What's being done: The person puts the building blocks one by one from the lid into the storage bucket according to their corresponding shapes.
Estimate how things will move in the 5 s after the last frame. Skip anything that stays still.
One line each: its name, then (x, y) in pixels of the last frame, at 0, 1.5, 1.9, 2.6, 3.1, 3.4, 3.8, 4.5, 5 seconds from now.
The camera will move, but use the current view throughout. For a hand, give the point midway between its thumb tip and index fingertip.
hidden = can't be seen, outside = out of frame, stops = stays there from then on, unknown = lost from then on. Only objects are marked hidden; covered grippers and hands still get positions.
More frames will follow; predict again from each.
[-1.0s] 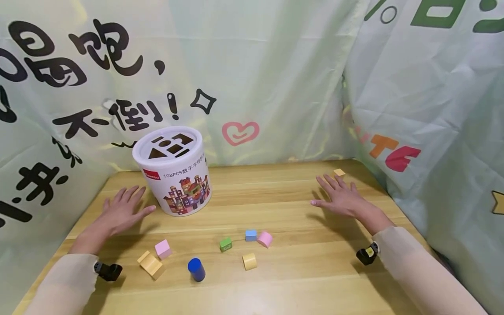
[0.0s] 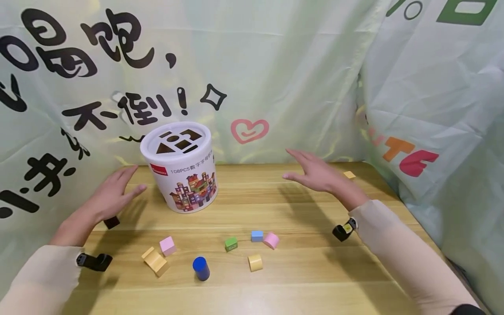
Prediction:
white shape-sorter bucket with lid: (182, 168) (184, 168) (193, 170) (209, 174) (227, 177) (239, 180) (248, 184) stops
left hand: (143, 174) (156, 145) (165, 146) (182, 148) unknown
right hand: (289, 162) (208, 146) (217, 153) (236, 165) (254, 173) (265, 178) (276, 183) (280, 183) (302, 173)

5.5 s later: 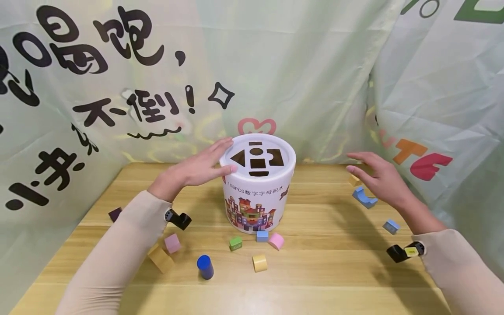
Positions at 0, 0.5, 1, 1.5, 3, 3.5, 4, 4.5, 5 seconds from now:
yellow cube block: (354, 180) (354, 180) (354, 180) (356, 180) (352, 166) (338, 155) (309, 155) (276, 157) (259, 158)
right hand: (353, 164) (371, 177) (371, 179) (366, 177) (361, 164) (347, 154) (318, 152) (285, 153) (267, 156)

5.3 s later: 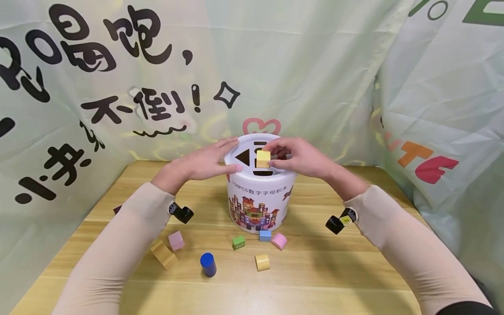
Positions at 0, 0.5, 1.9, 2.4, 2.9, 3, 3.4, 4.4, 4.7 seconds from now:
light blue arch block: (368, 200) (368, 200) (368, 200) (368, 200) (368, 200) (367, 200) (365, 200) (362, 190) (360, 184)
right hand: (270, 158) (273, 160) (356, 173) (371, 182) (376, 194) (377, 196) (373, 198) (367, 189) (365, 183)

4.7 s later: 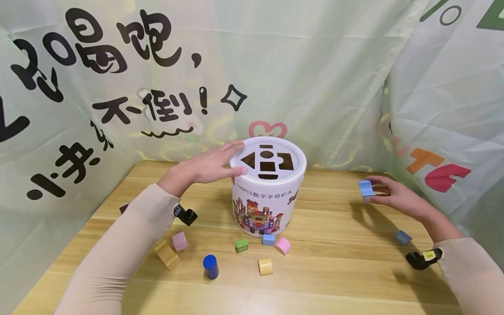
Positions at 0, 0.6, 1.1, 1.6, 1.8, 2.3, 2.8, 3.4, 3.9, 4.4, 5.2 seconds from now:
light blue arch block: (367, 190) (349, 175) (332, 160) (312, 150) (304, 150) (291, 155) (286, 156) (284, 160) hidden hidden hidden
right hand: (373, 189) (355, 173) (336, 160) (315, 149) (306, 148) (290, 154) (286, 156) (284, 160) (287, 158) (315, 159) (371, 182)

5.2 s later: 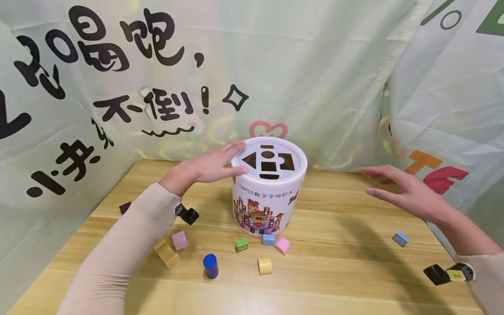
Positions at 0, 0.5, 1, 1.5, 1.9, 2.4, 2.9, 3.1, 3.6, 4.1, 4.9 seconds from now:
small light blue rectangular block: (401, 239) (401, 239) (401, 239) (399, 237) (401, 238) (398, 231) (388, 205) (382, 196) (361, 177) (335, 159) (293, 140)
right hand: (371, 183) (398, 208) (410, 228) (407, 236) (407, 239) (407, 231) (396, 205) (390, 195) (369, 177) (342, 157) (299, 138)

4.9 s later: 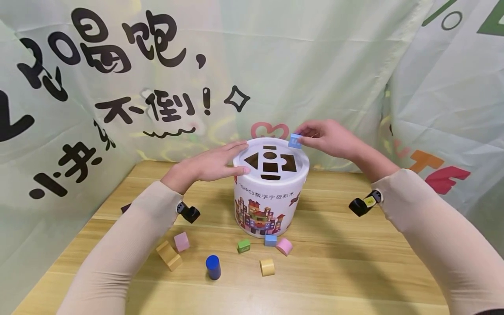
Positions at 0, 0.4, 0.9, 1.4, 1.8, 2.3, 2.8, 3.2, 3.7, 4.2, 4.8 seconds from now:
small light blue rectangular block: (295, 141) (279, 139) (271, 141) (269, 145) (269, 145) hidden hidden hidden hidden hidden hidden
right hand: (301, 139) (285, 137) (276, 139) (274, 143) (275, 144) (282, 144) (294, 148) (308, 155) (324, 174) (323, 205) (307, 230)

